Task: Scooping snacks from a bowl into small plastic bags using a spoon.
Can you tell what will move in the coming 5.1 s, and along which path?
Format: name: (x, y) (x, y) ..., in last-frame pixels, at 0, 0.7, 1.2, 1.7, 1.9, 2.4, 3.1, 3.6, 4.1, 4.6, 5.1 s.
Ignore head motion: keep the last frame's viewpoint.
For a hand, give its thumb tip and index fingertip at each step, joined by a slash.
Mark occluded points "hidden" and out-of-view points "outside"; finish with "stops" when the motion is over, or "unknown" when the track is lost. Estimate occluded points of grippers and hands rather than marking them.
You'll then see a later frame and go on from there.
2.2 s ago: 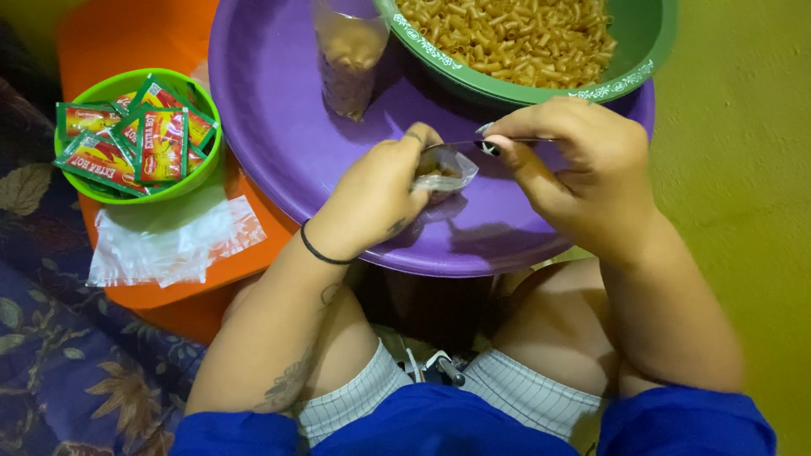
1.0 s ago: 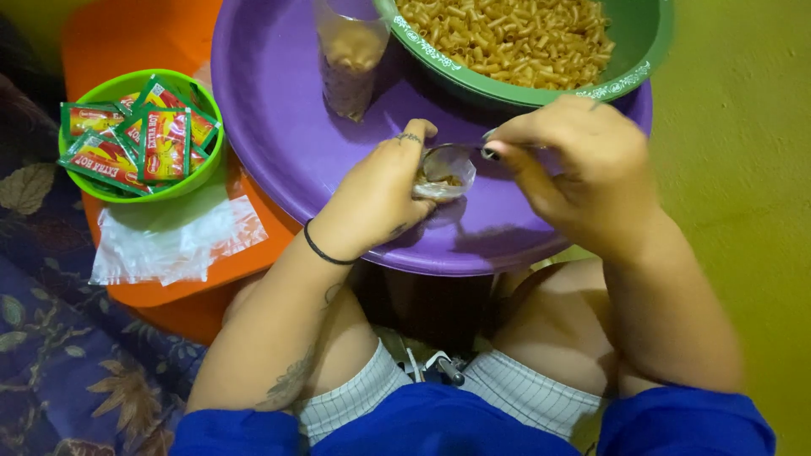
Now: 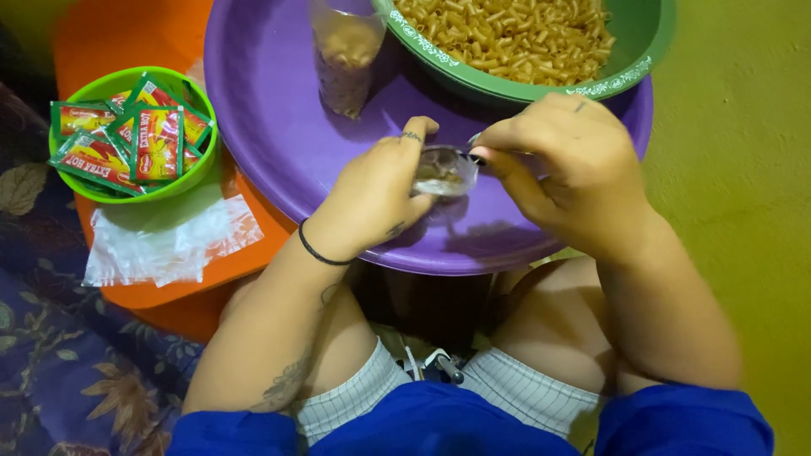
metal spoon: (464, 153) (564, 24) (552, 59) (566, 54) (579, 51) (530, 117) (552, 57) (575, 49) (564, 74) (557, 50) (554, 60)
small clear plastic snack bag: (444, 174) (440, 183) (441, 183) (443, 176) (431, 181) (425, 193) (431, 182) (432, 175) (436, 178) (448, 170) (447, 175)
left hand: (435, 196)/(433, 132) (426, 166)/(408, 124) (410, 188)/(413, 137) (426, 197)/(432, 187) (422, 203)/(416, 194) (385, 183)/(406, 175) (406, 185)/(414, 163) (415, 167)/(432, 142) (427, 165)/(433, 155) (445, 184)/(439, 169) (415, 180)/(438, 168)
right hand: (479, 144)/(482, 145) (640, 18)/(641, 21) (618, 13)/(623, 29) (649, 2)/(654, 19) outside/(686, 17) (601, 83)/(596, 86) (609, 18)/(613, 30) outside/(662, 11) (648, 46)/(644, 51) (605, 24)/(609, 29) (617, 15)/(619, 31)

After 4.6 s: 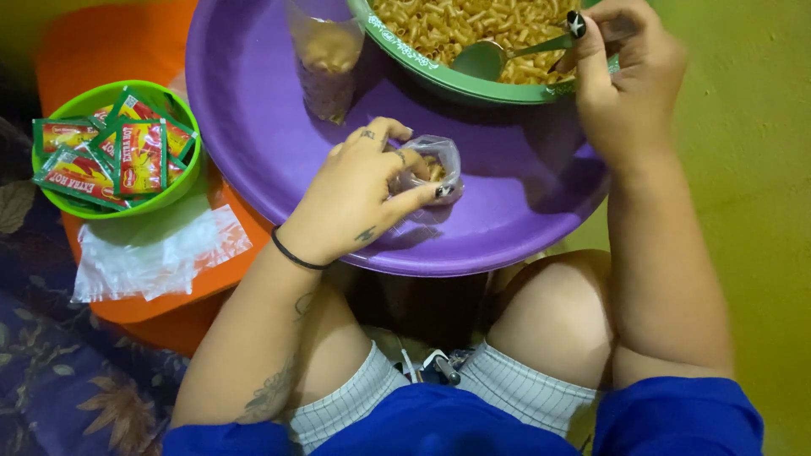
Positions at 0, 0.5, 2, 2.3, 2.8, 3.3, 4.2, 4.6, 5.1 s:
metal spoon: (535, 48) (534, 58) (541, 62) (558, 45) (539, 104) (515, 128) (455, 148) (474, 141) (481, 130)
left hand: (429, 185)/(424, 170) (400, 182)/(423, 170) (435, 193)/(417, 178) (405, 171)/(422, 156) (395, 176)/(420, 156) (402, 177)/(425, 158) (384, 175)/(396, 164) (398, 177)/(401, 152) (390, 176)/(402, 166)
right hand: (580, 20)/(584, 25) (593, 12)/(595, 27) (599, 8)/(599, 28) outside/(635, 17) (602, 19)/(601, 41) (557, 75)/(554, 95) (490, 137)/(494, 134) (510, 125)/(509, 125) (519, 112)/(520, 112)

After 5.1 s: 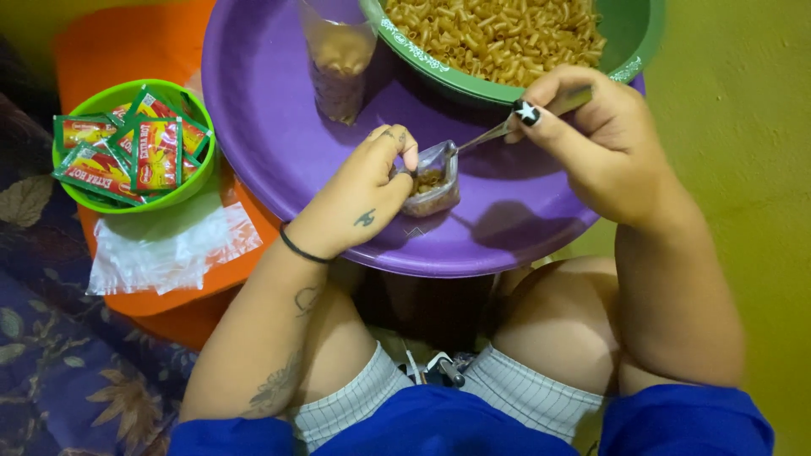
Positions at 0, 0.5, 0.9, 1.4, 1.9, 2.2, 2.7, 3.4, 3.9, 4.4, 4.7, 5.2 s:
metal spoon: (488, 134) (500, 132) (504, 130) (492, 142) (487, 143) (484, 147) (481, 149) (485, 151) (475, 145) (471, 150) stops
left hand: (397, 179)/(409, 169) (403, 176)/(402, 166) (408, 165)/(409, 148) (399, 174)/(406, 149) (400, 167)/(404, 144) (420, 173)/(412, 152) (401, 170)/(401, 147) (383, 166)/(393, 151) (384, 169)/(394, 158) (443, 208)/(411, 131) (434, 203)/(420, 161) (435, 203)/(424, 149)
right hand: (526, 117)/(527, 117) (548, 108)/(550, 109) (555, 101)/(556, 99) (534, 114)/(535, 109) (528, 121)/(529, 124) (522, 127)/(521, 129) (518, 125)/(520, 131) (518, 135)/(519, 141) (509, 129)/(509, 138) (501, 131)/(502, 142) (506, 127)/(504, 141) (503, 128)/(505, 135)

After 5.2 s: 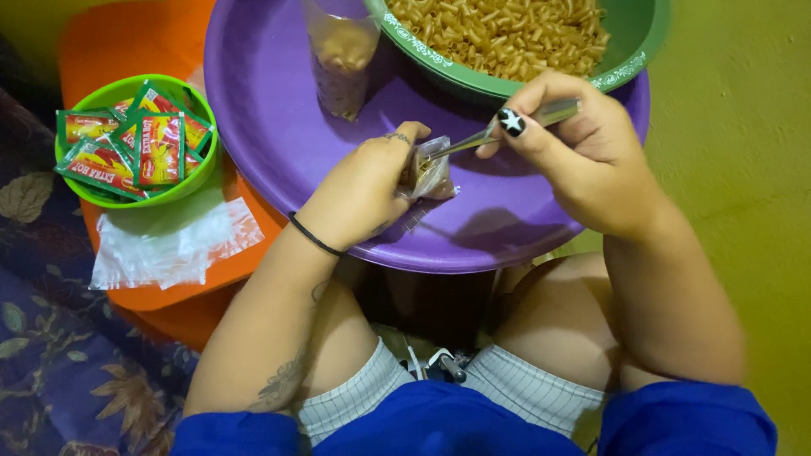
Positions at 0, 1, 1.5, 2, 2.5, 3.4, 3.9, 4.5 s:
left hand: (438, 199)/(428, 144) (441, 199)/(430, 152) (402, 196)/(424, 146) (438, 194)/(420, 126) (428, 207)/(435, 125) (435, 214)/(439, 127) (417, 198)/(439, 123) (434, 200)/(423, 121)

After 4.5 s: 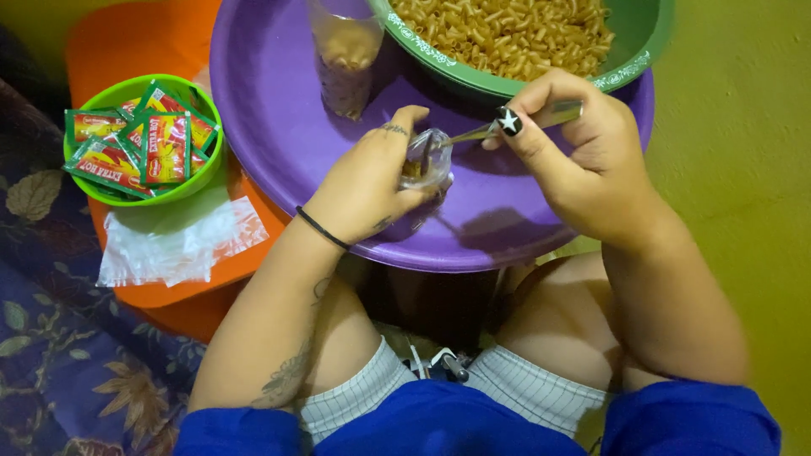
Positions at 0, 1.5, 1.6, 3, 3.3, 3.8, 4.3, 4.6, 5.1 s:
metal spoon: (475, 134) (544, 52) (550, 54) (476, 134) (453, 162) (460, 149) (454, 154) (451, 153) (461, 146)
left hand: (437, 198)/(425, 119) (423, 215)/(419, 124) (425, 216)/(420, 121) (426, 224)/(430, 122) (411, 185)/(429, 114) (430, 216)/(425, 112) (422, 202)/(426, 126) (430, 219)/(429, 126) (423, 199)/(427, 122)
right hand: (501, 122)/(508, 131) (600, 14)/(578, 33) (612, 11)/(595, 26) (479, 112)/(479, 114) (467, 154)/(451, 154) (478, 150)/(479, 150) (481, 148)/(484, 146) (476, 152)/(475, 149) (489, 146)/(490, 144)

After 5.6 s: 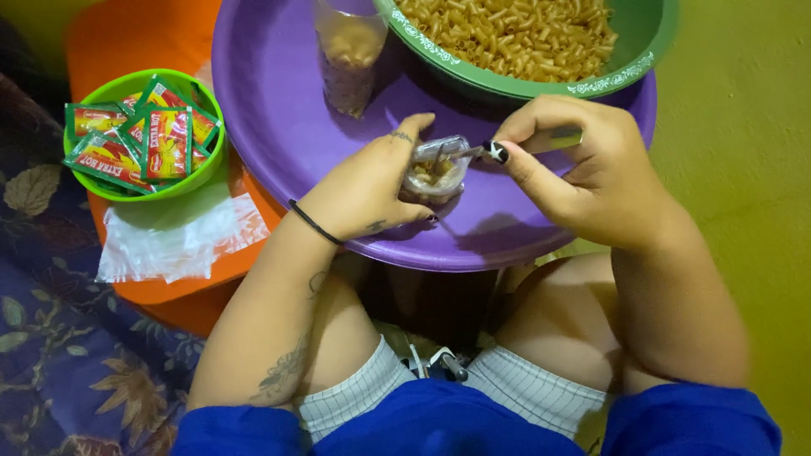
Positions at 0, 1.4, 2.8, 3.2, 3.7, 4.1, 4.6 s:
metal spoon: (471, 151) (470, 133) (460, 152) (473, 145) (463, 147) (473, 137) (469, 135)
left hand: (427, 215)/(430, 114) (420, 195)/(427, 123) (426, 194)/(441, 125) (428, 187)/(439, 122) (416, 198)/(439, 140) (426, 196)/(430, 154) (409, 191)/(425, 155)
right hand: (503, 147)/(505, 151) (496, 129)/(501, 133) (476, 150)/(478, 153) (501, 138)/(503, 147) (487, 140)/(493, 145) (495, 134)/(498, 141) (495, 128)/(497, 138)

